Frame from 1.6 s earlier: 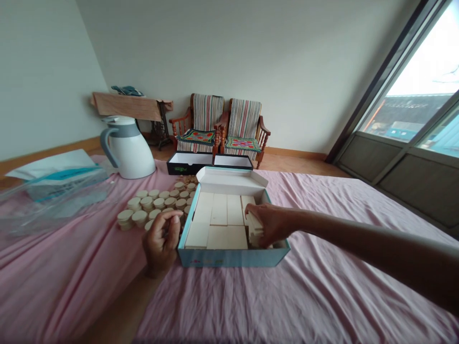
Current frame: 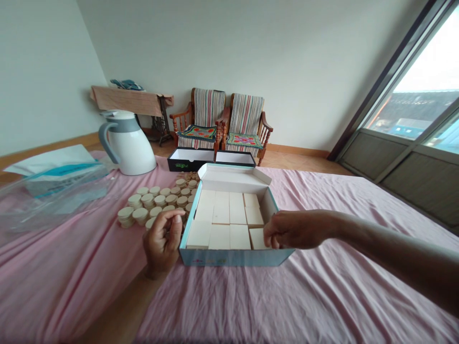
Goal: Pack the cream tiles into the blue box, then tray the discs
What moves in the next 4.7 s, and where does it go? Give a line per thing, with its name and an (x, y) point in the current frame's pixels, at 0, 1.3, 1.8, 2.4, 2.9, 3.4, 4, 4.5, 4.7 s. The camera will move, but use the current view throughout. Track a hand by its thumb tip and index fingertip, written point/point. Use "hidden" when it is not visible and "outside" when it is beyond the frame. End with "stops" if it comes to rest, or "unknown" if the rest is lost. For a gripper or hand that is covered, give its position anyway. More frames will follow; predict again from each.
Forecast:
light blue cartoon box: (235, 229) (230, 226) (232, 223) (237, 221) (235, 220) (237, 223) (238, 223) (245, 223) (255, 216)
left hand: (179, 219)/(183, 214) (203, 169)/(204, 173) (202, 169)/(205, 170) (197, 176)/(202, 182) (206, 190)/(202, 182) (198, 203)/(202, 203) (195, 222)/(202, 215) (197, 228)/(200, 216) (213, 222)/(211, 208)
right hand: (284, 243)/(274, 259) (270, 175)/(270, 183) (274, 171)/(269, 175) (283, 183)/(274, 188) (272, 197)/(269, 191) (283, 206)/(270, 213) (286, 223)/(265, 226) (296, 227)/(275, 224) (301, 227)/(284, 226)

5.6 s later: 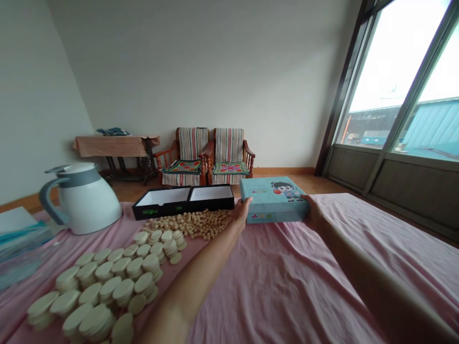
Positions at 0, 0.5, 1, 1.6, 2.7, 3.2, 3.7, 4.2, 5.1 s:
shallow black tray with white interior: (212, 197) (212, 197) (212, 197) (212, 197) (214, 203) (212, 204) (215, 206) (211, 197) (219, 223)
left hand: (250, 197)/(250, 196) (256, 203)/(252, 201) (199, 315)/(211, 300) (152, 327)/(165, 334) (151, 333)/(164, 336) (152, 326)/(167, 329) (153, 326)/(167, 329) (154, 326)/(166, 331) (150, 317)/(160, 326)

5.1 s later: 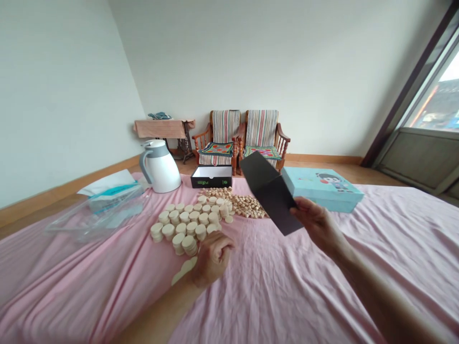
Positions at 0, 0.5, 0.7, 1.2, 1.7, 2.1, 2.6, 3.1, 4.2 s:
shallow black tray with white interior: (273, 192) (287, 244) (288, 245) (284, 249) stops
left hand: (225, 245)/(233, 252) (202, 230)/(213, 233) (193, 230)/(203, 233) (184, 232)/(193, 233) (181, 232)/(189, 232) (183, 233)/(191, 233) stops
right hand: (290, 212)/(284, 208) (298, 274)/(288, 278) (284, 265)/(280, 261) (244, 208)/(238, 203) (237, 214)/(228, 199) (236, 211)/(231, 204) (238, 205)/(237, 204) (231, 212)/(218, 199) unknown

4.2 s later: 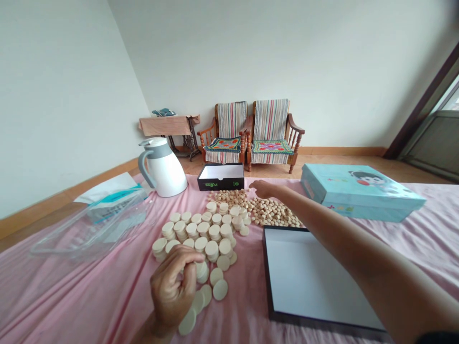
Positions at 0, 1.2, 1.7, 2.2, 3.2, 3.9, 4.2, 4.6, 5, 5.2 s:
small stack of cream discs: (188, 320) (188, 320) (188, 320) (188, 320) (187, 319) (198, 308) (217, 297) (223, 290) (256, 293) (282, 294)
left hand: (193, 260)/(204, 264) (199, 260)/(208, 263) (197, 259)/(208, 263) (198, 256)/(209, 252) (187, 329)/(189, 322) (202, 315)/(206, 302) (219, 305)/(222, 295) (225, 297)/(229, 290) (257, 298)/(260, 279) (283, 300)/(285, 273)

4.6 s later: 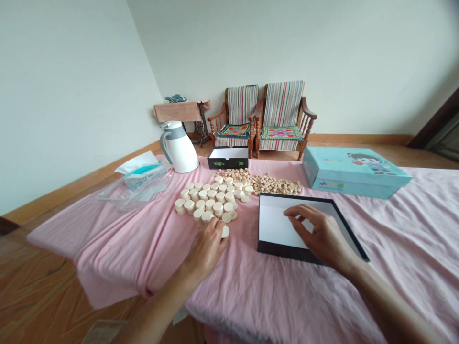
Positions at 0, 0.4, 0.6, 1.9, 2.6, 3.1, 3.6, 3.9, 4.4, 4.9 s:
small stack of cream discs: (224, 231) (244, 225) (260, 223) (265, 209) stops
small stack of cream discs: hidden hidden (214, 235) hidden (211, 233) (214, 238) (224, 225) (225, 227) (235, 237) (236, 237)
left hand: (224, 235)/(228, 231) (245, 228)/(248, 218) (261, 228)/(264, 212) (226, 213)/(231, 210) (214, 231)/(214, 233) (216, 238)/(216, 236) (223, 229)/(230, 220) (223, 231)/(228, 224) (232, 241)/(238, 239) (232, 243)/(236, 236)
right hand: (293, 218)/(285, 218) (274, 222)/(268, 220) (260, 221)/(260, 218) (271, 215)/(271, 211) (280, 213)/(280, 218) (278, 214)/(276, 219) (280, 220)/(277, 224) (276, 221)/(274, 226) (273, 222)/(270, 227) (242, 238)/(244, 241)

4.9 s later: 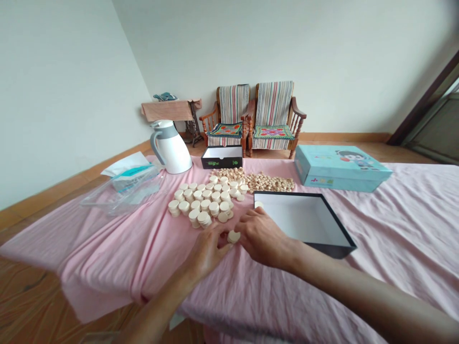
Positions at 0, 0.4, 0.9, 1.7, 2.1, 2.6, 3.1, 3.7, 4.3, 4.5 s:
small stack of cream discs: (234, 236) (233, 238) (232, 240) (230, 237) (237, 220) (245, 199) (257, 204) (259, 201) (255, 202) (255, 202)
left hand: (229, 243)/(233, 235) (212, 235)/(215, 235) (230, 246)/(232, 236) (214, 243)/(222, 237) (214, 241)/(220, 239) (215, 238)/(220, 237) stops
right hand: (240, 237)/(242, 240) (238, 241)/(234, 241) (239, 231)/(231, 229) (239, 237)/(230, 234) (233, 241)/(226, 238) (247, 206)/(245, 201) (261, 209)/(259, 205) (273, 203)/(268, 205) (271, 210)/(266, 213) (267, 210)/(271, 217)

